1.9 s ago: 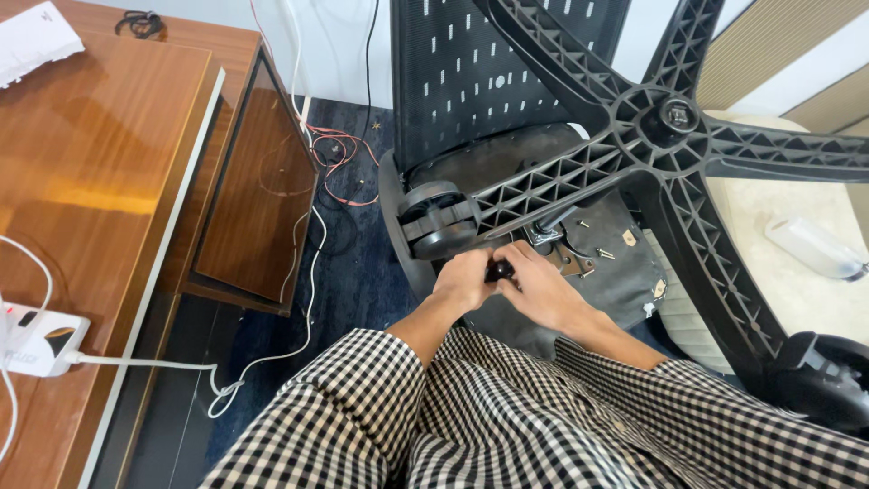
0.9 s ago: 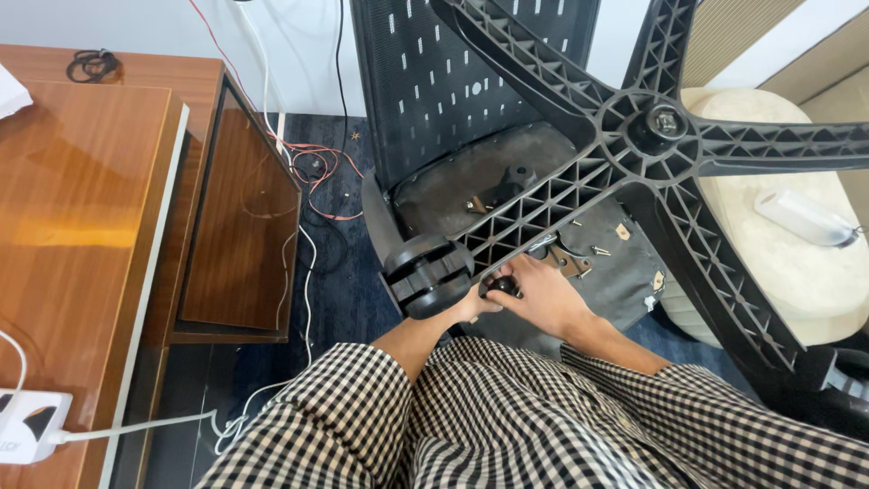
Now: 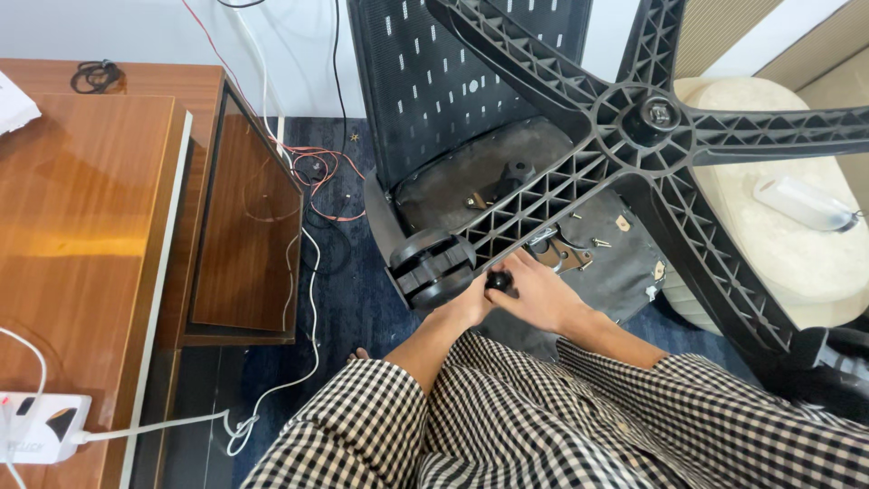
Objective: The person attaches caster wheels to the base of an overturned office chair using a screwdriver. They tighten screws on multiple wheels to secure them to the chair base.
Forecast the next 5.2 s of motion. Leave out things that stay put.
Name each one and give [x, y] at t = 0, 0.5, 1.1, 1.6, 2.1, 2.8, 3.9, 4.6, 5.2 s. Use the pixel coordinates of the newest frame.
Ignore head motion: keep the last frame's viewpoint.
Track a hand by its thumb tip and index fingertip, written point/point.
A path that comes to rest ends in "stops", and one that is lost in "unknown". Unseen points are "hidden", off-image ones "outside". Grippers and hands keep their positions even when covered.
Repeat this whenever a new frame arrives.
left hand: [498, 299]/[495, 261] [497, 292]/[497, 261] [507, 305]/[504, 269] [510, 300]/[505, 259] [503, 292]/[498, 257] [510, 304]/[502, 269] [504, 303]/[493, 271] [496, 308]/[489, 282] [497, 303]/[486, 280]

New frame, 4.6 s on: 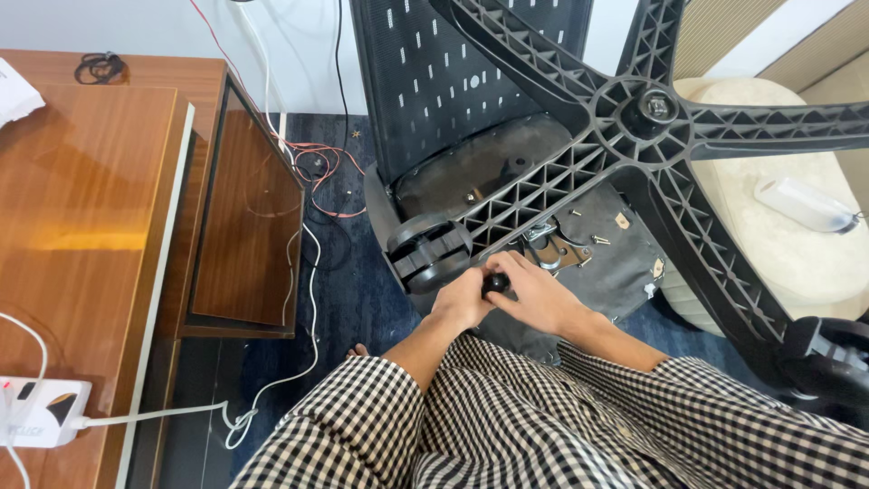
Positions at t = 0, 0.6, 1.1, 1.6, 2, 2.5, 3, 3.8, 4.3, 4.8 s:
left hand: [496, 304]/[490, 277] [497, 299]/[487, 276] [491, 297]/[486, 271] [494, 293]/[490, 267] [490, 297]/[489, 272] [496, 296]/[494, 273] [495, 294]/[490, 271] [494, 296]/[492, 266] [494, 293]/[486, 260] [498, 304]/[489, 270]
right hand: [491, 298]/[491, 270] [498, 294]/[495, 266] [495, 287]/[490, 263] [497, 288]/[487, 264] [490, 294]/[485, 265] [490, 287]/[511, 269] [495, 290]/[490, 265] [488, 297]/[494, 267] [495, 292]/[489, 264] [488, 306]/[487, 279]

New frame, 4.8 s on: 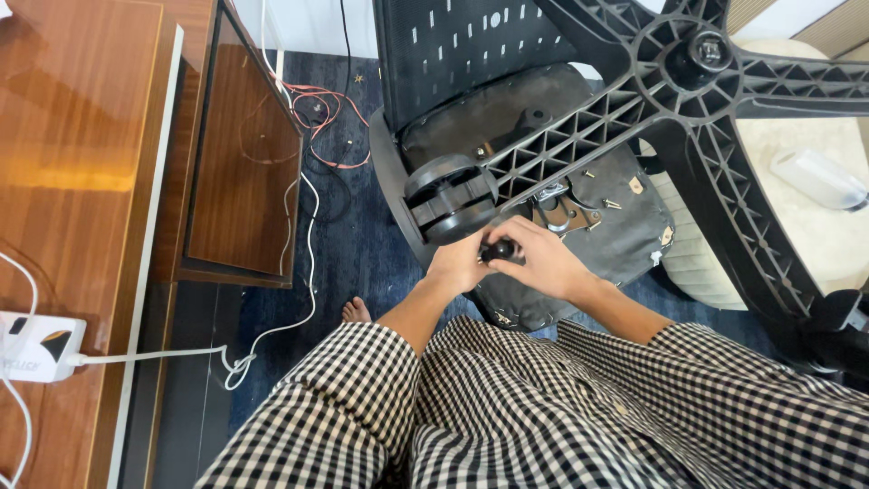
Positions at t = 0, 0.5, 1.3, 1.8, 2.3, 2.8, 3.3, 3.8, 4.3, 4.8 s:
right hand: [491, 269]/[492, 241] [496, 259]/[496, 231] [497, 257]/[490, 232] [494, 260]/[494, 231] [496, 262]/[492, 234] [496, 263]/[494, 234] [495, 260]/[499, 235] [495, 253]/[511, 231] [495, 255]/[510, 234] [505, 257]/[496, 230]

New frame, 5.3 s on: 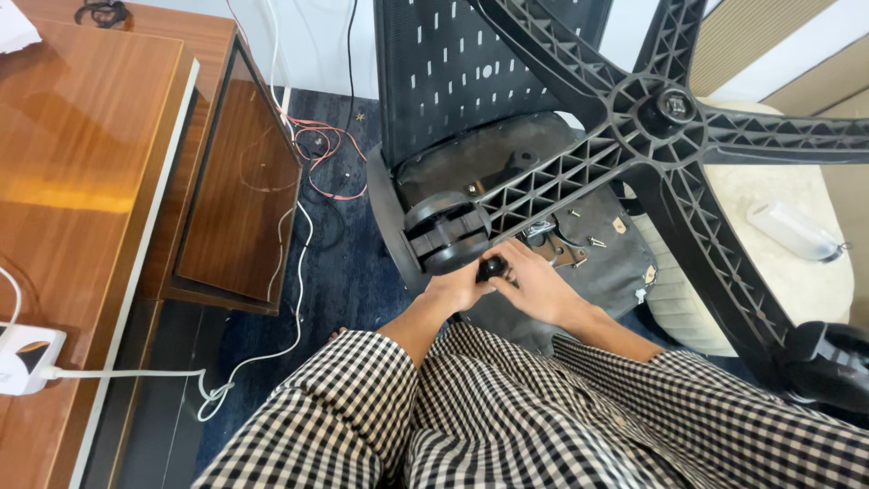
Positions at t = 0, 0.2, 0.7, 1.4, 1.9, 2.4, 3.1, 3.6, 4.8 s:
left hand: [496, 288]/[492, 251] [492, 289]/[490, 253] [488, 279]/[489, 262] [486, 269]/[478, 247] [489, 273]/[480, 249] [491, 281]/[484, 254] [503, 286]/[493, 243] [499, 291]/[500, 251] [490, 293]/[488, 256]
right hand: [491, 283]/[487, 257] [489, 278]/[504, 260] [485, 278]/[500, 258] [493, 267]/[494, 257] [490, 273]/[500, 255] [489, 277]/[494, 250] [497, 275]/[510, 260] [497, 286]/[506, 260] [489, 282]/[496, 259]

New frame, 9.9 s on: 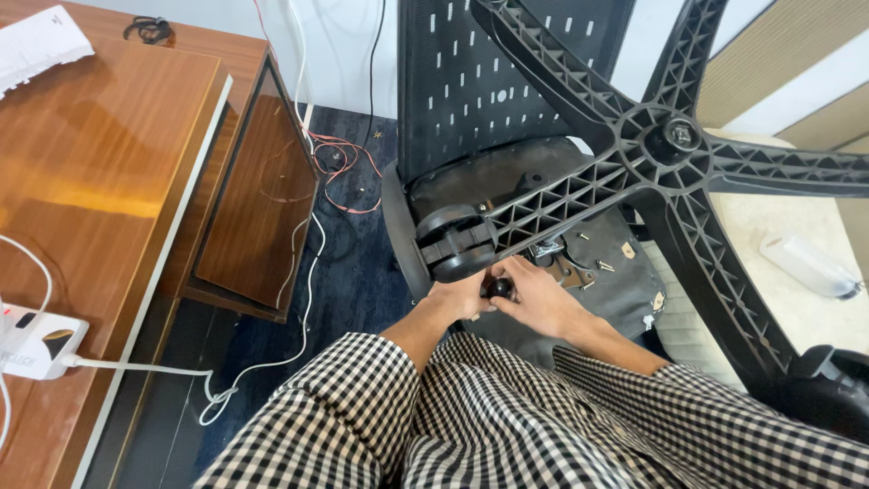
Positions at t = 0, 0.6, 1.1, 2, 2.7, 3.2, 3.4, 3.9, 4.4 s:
left hand: [492, 308]/[489, 280] [492, 307]/[488, 281] [493, 306]/[492, 278] [497, 311]/[502, 271] [496, 295]/[494, 266] [500, 308]/[506, 271] [495, 289]/[494, 261] [498, 300]/[493, 269] [497, 301]/[496, 270]

